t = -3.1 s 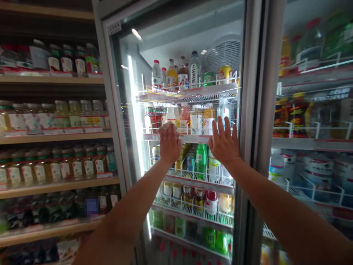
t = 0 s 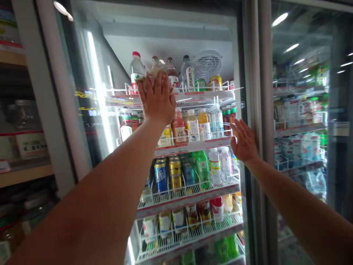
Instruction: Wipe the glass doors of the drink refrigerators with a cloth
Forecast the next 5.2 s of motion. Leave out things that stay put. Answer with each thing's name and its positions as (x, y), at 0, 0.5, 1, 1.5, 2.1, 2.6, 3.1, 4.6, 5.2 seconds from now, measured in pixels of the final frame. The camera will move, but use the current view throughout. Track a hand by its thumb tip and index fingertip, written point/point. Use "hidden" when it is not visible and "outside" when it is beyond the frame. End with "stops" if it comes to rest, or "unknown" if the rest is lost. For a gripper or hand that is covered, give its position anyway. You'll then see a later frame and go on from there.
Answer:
beige cleaning cloth: (154, 82) (161, 91) (172, 99) (141, 76) (182, 91) (187, 78) (210, 97) (160, 98) (141, 88)
left hand: (175, 96)/(170, 75) (180, 102)/(173, 80) (189, 111)/(185, 90) (166, 87)/(153, 68) (197, 104)/(194, 84) (201, 89)/(200, 69) (217, 114)/(222, 95) (173, 110)/(172, 90) (162, 92)/(145, 76)

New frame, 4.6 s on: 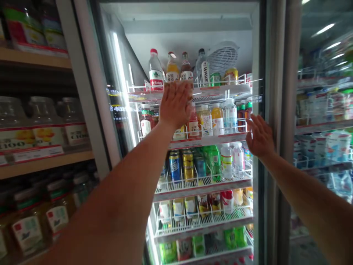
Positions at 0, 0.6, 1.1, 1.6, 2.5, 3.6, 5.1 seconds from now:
beige cleaning cloth: (179, 93) (162, 84) (223, 114) (147, 110) (172, 123) (157, 77) (177, 105)
left hand: (191, 105)/(190, 85) (180, 87)/(166, 72) (234, 124)/(235, 107) (165, 116)/(157, 98) (178, 134)/(185, 119) (174, 85)/(166, 67) (195, 113)/(187, 94)
right hand: (247, 133)/(247, 119) (247, 134)/(248, 118) (248, 134)/(247, 120) (246, 133)/(245, 120) (202, 114)/(200, 97) (203, 115)/(200, 98) (207, 114)/(201, 99)

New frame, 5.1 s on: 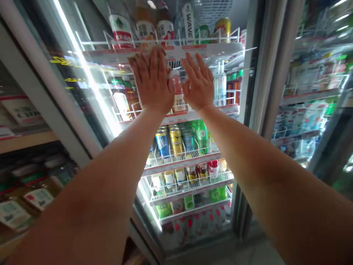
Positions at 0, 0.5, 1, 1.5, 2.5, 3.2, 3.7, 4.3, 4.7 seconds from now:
beige cleaning cloth: (148, 66) (131, 64) (160, 80) (154, 94) (199, 63) (169, 73) (175, 57) (199, 50) (209, 46)
left hand: (173, 79)/(161, 51) (156, 81)/(149, 54) (180, 84)/(175, 57) (134, 55)/(128, 12) (151, 89)/(129, 59) (152, 89)/(140, 62) stops
right hand: (188, 80)/(180, 59) (189, 83)/(181, 61) (186, 79)/(183, 57) (147, 89)/(151, 60) (182, 63)/(193, 43) (157, 79)/(160, 56) (149, 54)/(161, 32) (181, 53)/(190, 29) (188, 51)/(196, 27)

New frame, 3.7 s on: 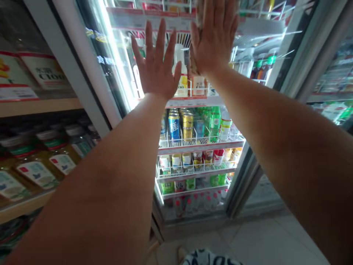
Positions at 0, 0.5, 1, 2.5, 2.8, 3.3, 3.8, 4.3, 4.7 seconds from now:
beige cleaning cloth: (215, 29) (243, 24) (255, 20) (258, 22) (234, 44) (250, 39) (266, 49) (275, 52) (265, 59)
left hand: (183, 65)/(176, 31) (180, 68)/(175, 30) (181, 65)/(177, 30) (176, 62)/(176, 30) (176, 61)/(176, 29) (176, 64)/(175, 31) stops
right hand: (190, 20)/outside (222, 25)/outside (231, 24)/outside (238, 36)/(244, 7) (221, 59)/(217, 34) (234, 58)/(236, 32) (250, 59)/(260, 33) (262, 57)/(270, 34) (251, 73)/(255, 50)

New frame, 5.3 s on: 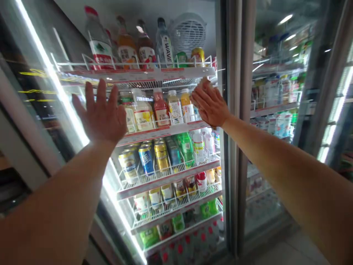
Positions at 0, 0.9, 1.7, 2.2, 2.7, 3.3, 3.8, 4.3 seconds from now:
beige cleaning cloth: (204, 96) (207, 84) (200, 81) (186, 88) (182, 95) (195, 85) (179, 94) (188, 88)
right hand: (199, 108)/(193, 93) (199, 93)/(195, 78) (194, 92)/(192, 76) (183, 102)/(175, 85) (179, 109)/(170, 95) (190, 97)/(183, 83) (176, 108)/(165, 94) (184, 103)/(175, 88)

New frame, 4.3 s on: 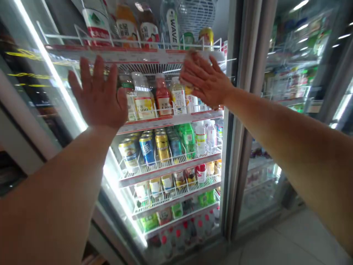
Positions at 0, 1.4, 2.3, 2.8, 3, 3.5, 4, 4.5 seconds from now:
beige cleaning cloth: (196, 72) (164, 79) (198, 78) (186, 91) (201, 71) (188, 80) (169, 92) (159, 76)
right hand: (191, 89)/(181, 72) (159, 98)/(150, 77) (189, 94)/(183, 75) (185, 108)/(173, 90) (188, 82)/(188, 60) (179, 93)/(172, 74) (168, 109)/(155, 91) (147, 93)/(143, 68)

